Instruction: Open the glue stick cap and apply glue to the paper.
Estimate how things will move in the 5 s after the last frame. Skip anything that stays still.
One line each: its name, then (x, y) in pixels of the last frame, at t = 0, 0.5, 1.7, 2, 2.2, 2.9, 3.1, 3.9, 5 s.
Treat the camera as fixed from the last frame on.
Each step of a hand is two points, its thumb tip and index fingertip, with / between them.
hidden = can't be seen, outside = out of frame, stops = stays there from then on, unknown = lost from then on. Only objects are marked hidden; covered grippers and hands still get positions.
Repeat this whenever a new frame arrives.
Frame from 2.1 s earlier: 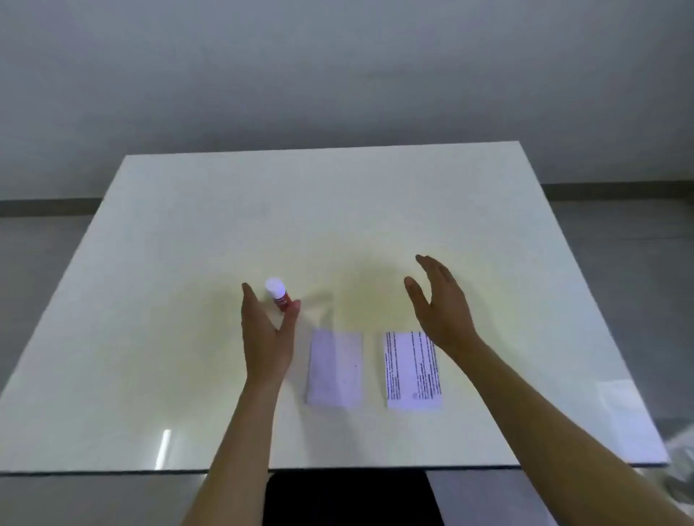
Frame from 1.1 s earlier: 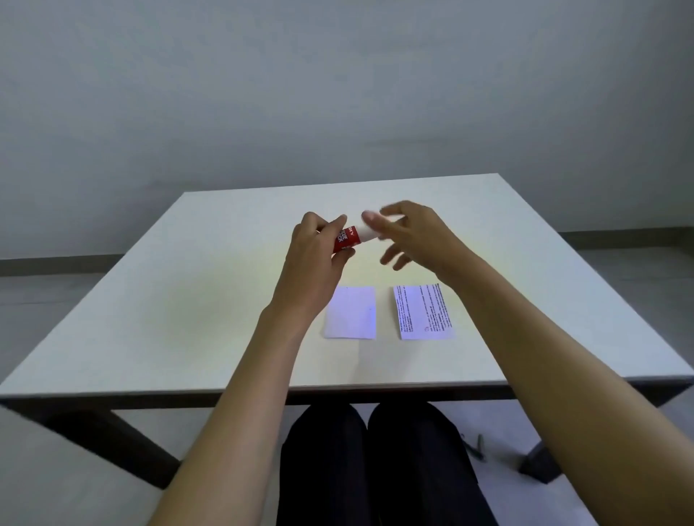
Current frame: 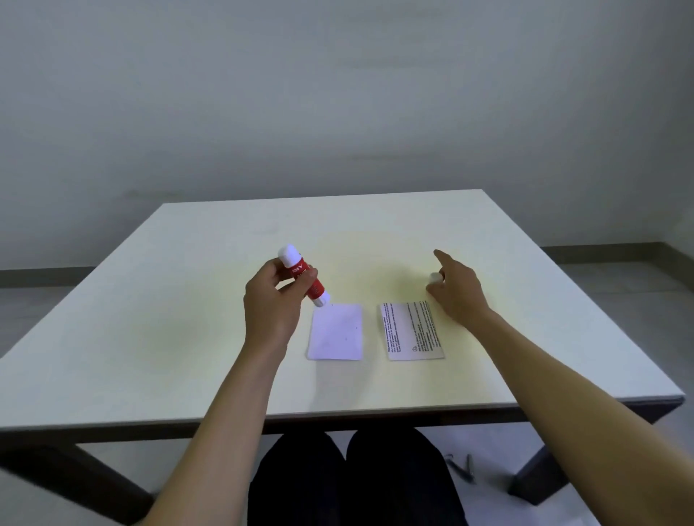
red glue stick: (306, 278) (340, 292) (341, 309) (341, 312) (346, 316) (354, 295) (342, 295) (350, 313) (341, 317)
left hand: (312, 269)/(308, 265) (343, 281)/(345, 285) (348, 298)/(348, 301) (349, 302)/(348, 305) (348, 307)/(349, 304) (320, 342)/(317, 298) (322, 344)/(319, 297) (325, 347)/(319, 299) (328, 354)/(316, 296)
right hand: (434, 285)/(438, 253) (367, 299)/(353, 299) (371, 312)/(354, 336) (365, 318)/(354, 335) (381, 304)/(359, 354) (355, 288)/(351, 294) (337, 295)/(336, 298) (346, 314)/(345, 317) (339, 316)/(338, 321)

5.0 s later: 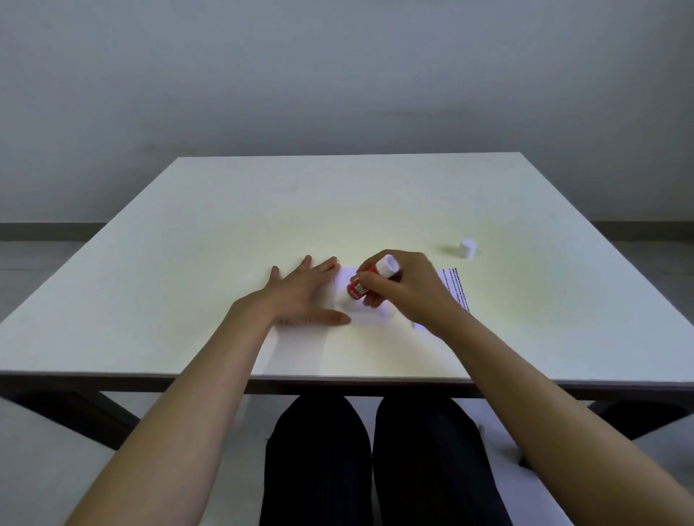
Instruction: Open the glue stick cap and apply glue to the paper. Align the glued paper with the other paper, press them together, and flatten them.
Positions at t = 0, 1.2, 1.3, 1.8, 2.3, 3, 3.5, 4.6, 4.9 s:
red glue stick: (368, 280) (409, 255) (416, 254) (367, 238) (313, 221) (313, 229) stops
blank white paper: (362, 302) (362, 302) (362, 302) (362, 302) (358, 287) (360, 295) (352, 325) (429, 247) (442, 260)
left hand: (350, 318)/(338, 258) (349, 315)/(339, 259) (349, 315)/(337, 258) (368, 232)/(368, 229) (315, 209)/(312, 227) (314, 218)/(292, 198) (300, 217)/(268, 190) (392, 265)/(399, 267) (405, 271)/(413, 279)
right hand: (365, 278)/(363, 284) (409, 253)/(408, 260) (418, 250)/(415, 253) (374, 241)/(360, 251) (344, 338)/(361, 332) (381, 347)/(368, 358) (372, 375)/(376, 391) (452, 281)/(452, 284) (471, 279)/(469, 285)

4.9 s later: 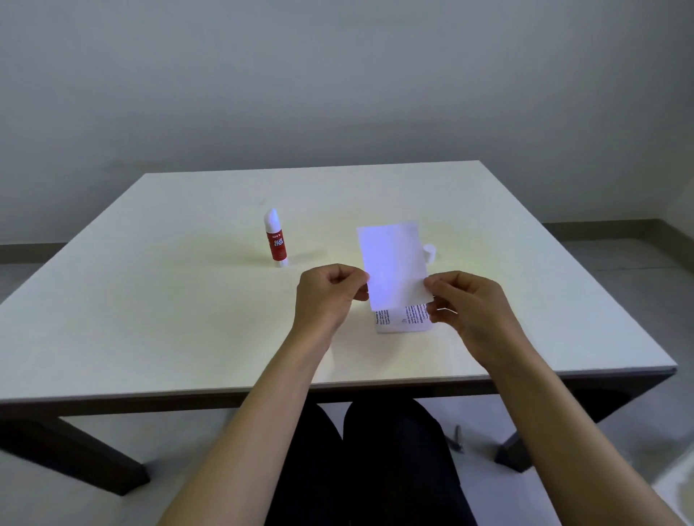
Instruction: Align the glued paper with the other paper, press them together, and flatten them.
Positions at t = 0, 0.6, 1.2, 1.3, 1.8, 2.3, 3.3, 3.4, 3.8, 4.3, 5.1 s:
blank white paper: (394, 266) (403, 293) (403, 296) stops
left hand: (364, 278)/(370, 285) (370, 300)/(374, 307) (371, 303)/(373, 309) (371, 305)/(372, 310) (384, 308)/(380, 280) (388, 317)/(379, 270) (382, 324)/(371, 260) (390, 329)/(374, 262) (390, 326)/(380, 273) stops
right hand: (426, 283)/(423, 288) (427, 310)/(433, 319) (432, 317)/(436, 321) (432, 316)/(438, 312) (426, 308)/(419, 290) (400, 290)/(404, 260) (368, 330)/(368, 287) (380, 340)/(371, 297) (400, 355)/(393, 301) (403, 361)/(400, 302) (393, 299)/(398, 267)

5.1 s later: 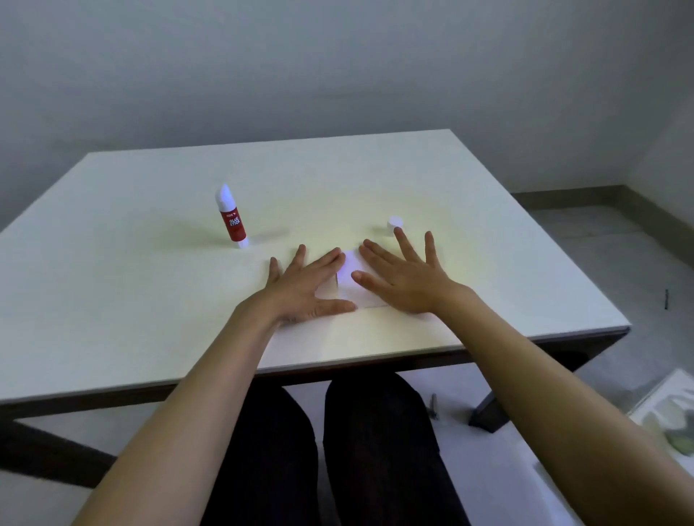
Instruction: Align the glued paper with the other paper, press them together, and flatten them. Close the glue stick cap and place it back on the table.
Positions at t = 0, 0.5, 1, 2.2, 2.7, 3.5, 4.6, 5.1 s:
red glue stick: (232, 219) (232, 219) (232, 219) (346, 225) (338, 224) (315, 224) (333, 241) (305, 219)
white glue stick cap: (395, 224) (395, 224) (395, 224) (395, 224) (395, 224) (393, 230) (354, 231) (301, 196)
left hand: (355, 303)/(342, 249) (348, 288)/(337, 238) (239, 217)/(221, 214) (352, 211)/(353, 216) (348, 208)/(341, 212) (334, 228)/(325, 211) (351, 246)/(348, 232) (321, 213)/(294, 211)
right hand: (357, 275)/(363, 242) (367, 301)/(363, 262) (379, 271)/(380, 240) (354, 254)/(364, 258) (361, 244)/(345, 260) (393, 234)/(384, 214) (349, 214)/(379, 238) (379, 230)/(379, 243)

